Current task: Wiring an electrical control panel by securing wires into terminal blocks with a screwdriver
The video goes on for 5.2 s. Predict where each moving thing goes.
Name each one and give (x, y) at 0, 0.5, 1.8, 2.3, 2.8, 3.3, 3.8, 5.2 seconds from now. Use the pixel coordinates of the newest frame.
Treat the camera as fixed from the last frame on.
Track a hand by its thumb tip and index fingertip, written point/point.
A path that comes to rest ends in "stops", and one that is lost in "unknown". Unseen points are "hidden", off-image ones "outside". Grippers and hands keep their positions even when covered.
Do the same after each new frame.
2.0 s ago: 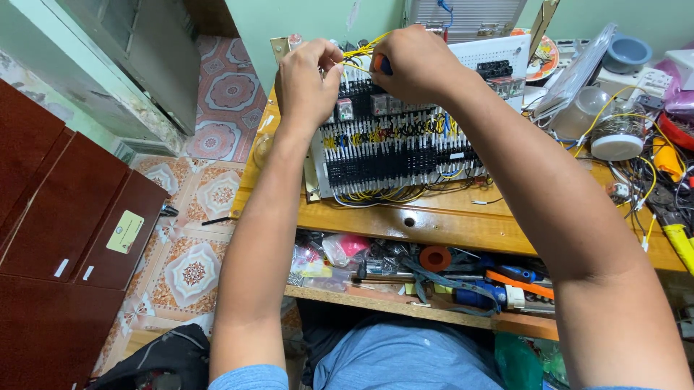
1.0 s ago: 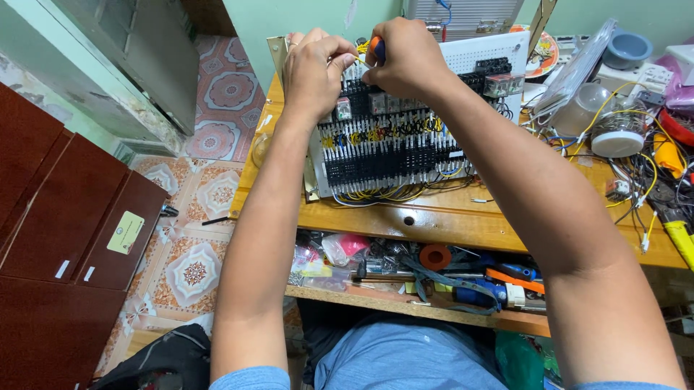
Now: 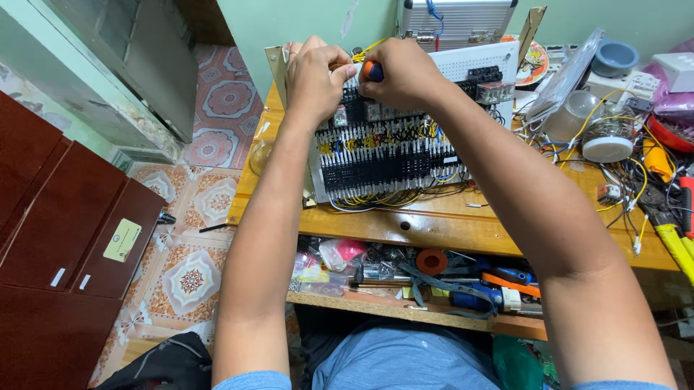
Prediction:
orange and blue screwdriver: (373, 71) (373, 73) (420, 65) (419, 69) (416, 71) (408, 72) (394, 92) (377, 98)
left hand: (354, 66)/(351, 71) (358, 75)/(357, 73) (352, 73)/(355, 76) (344, 76)/(357, 79) (350, 75)/(358, 79) (345, 82)/(359, 86) stops
right hand: (363, 87)/(368, 86) (362, 86)/(371, 84) (388, 76)/(396, 73) (387, 81)/(397, 78) (383, 85)/(393, 81) (388, 87)/(391, 69) (391, 100)/(397, 84) (359, 111)/(366, 96)

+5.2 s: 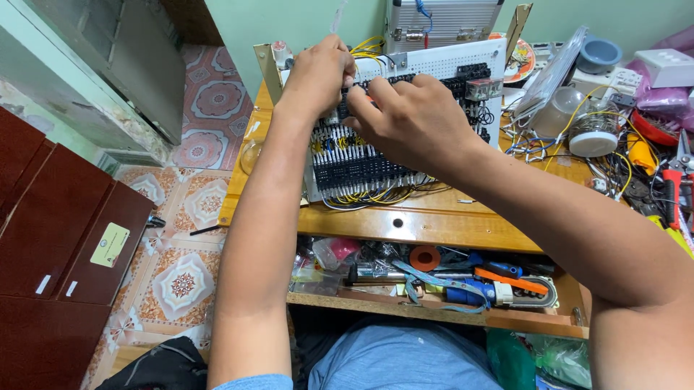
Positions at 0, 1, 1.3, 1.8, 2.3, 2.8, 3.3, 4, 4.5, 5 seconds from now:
orange and blue screwdriver: (367, 97) hidden hidden hidden (404, 139) (499, 183) (518, 181) (514, 185) stops
yellow wire with white ferrules: (357, 56) (357, 57) (356, 58) (356, 57) (344, 60) (334, 62) stops
left hand: (337, 83)/(347, 80) (338, 82)/(349, 79) (339, 81)/(347, 79) (343, 69)/(349, 76) (336, 71)/(337, 66) (329, 69)/(338, 63) (325, 68)/(341, 64) (321, 67)/(339, 64) (317, 70)/(339, 66) (325, 71)/(332, 65)
right hand: (349, 111)/(356, 95) (344, 111)/(356, 95) (362, 109)/(353, 97) (353, 110)/(346, 106) (413, 148)/(420, 135) (513, 184)/(519, 175) (538, 180)/(542, 177) (532, 182)/(536, 179) stops

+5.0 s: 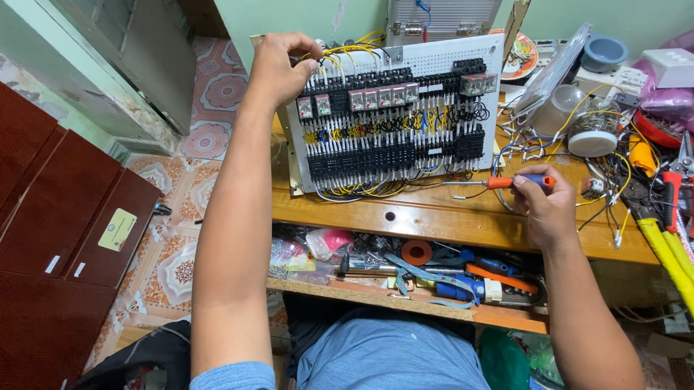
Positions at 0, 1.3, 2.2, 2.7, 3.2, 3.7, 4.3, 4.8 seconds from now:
orange and blue screwdriver: (499, 182) (496, 184) (505, 183) (653, 194) (636, 176) (605, 206) (570, 191) (458, 206)
short yellow jumper wire: hidden hidden hidden hidden hidden (586, 230) (551, 192) (436, 199)
left hand: (315, 62)/(322, 56) (314, 59)/(319, 54) (308, 73)/(305, 57) (394, 279)/(394, 271) (375, 280)/(376, 273) (378, 278)/(378, 277) (379, 279)/(379, 278) (432, 204)/(435, 191)
right hand: (516, 179)/(521, 176) (512, 180)/(518, 177) (524, 177)/(527, 173) (689, 148)/(662, 161) (623, 191)/(636, 185) (594, 213)/(597, 201) (566, 204)/(562, 189) (446, 207)/(442, 201)

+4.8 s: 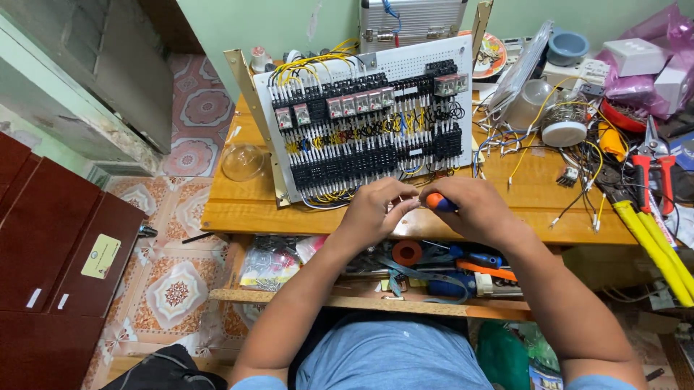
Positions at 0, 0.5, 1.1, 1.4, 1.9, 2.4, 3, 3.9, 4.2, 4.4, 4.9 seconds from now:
short yellow jumper wire: (420, 197) (417, 193) (413, 192) (408, 189) (402, 191) (389, 180) (393, 181) (397, 179) (397, 179) (393, 174) (283, 69)
left hand: (415, 202)/(417, 189) (404, 193)/(405, 193) (409, 204)/(408, 197) (406, 200)/(402, 194) (407, 205)/(402, 201) (400, 191)/(397, 187) (407, 197)/(401, 185) (402, 192)/(401, 187) (402, 190)/(401, 186) (396, 187)/(396, 182) (283, 76)/(284, 74)
right hand: (430, 204)/(425, 198) (438, 201)/(435, 190) (423, 196)/(424, 191) (420, 201)/(419, 194) (408, 202)/(409, 193) (410, 200)/(409, 196) (408, 203)/(410, 203) (411, 200)/(414, 202) (411, 200)/(414, 201) (411, 199)/(413, 199) (406, 201)/(413, 209)

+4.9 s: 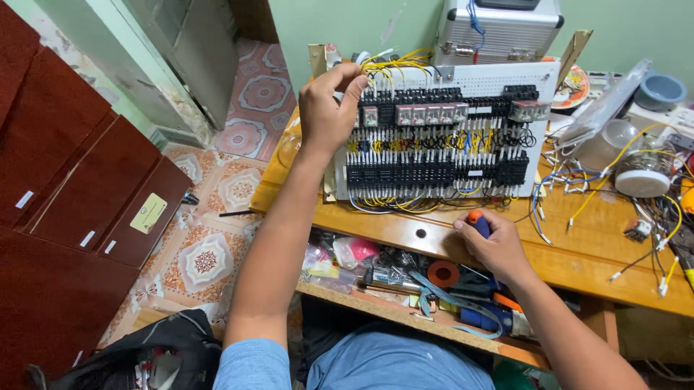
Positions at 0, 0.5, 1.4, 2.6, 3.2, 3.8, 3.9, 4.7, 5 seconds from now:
orange and blue screwdriver: (483, 227) (481, 225) (480, 227) (474, 203) (381, 107) (364, 92) (363, 91) (370, 99) (366, 105)
right hand: (457, 222)/(462, 232) (456, 222)/(461, 232) (453, 222)/(461, 232) (438, 221)/(446, 187) (382, 113)/(385, 104) (383, 122)/(369, 112) (380, 124)/(370, 111) (360, 116)/(363, 106) (356, 115)/(357, 108)

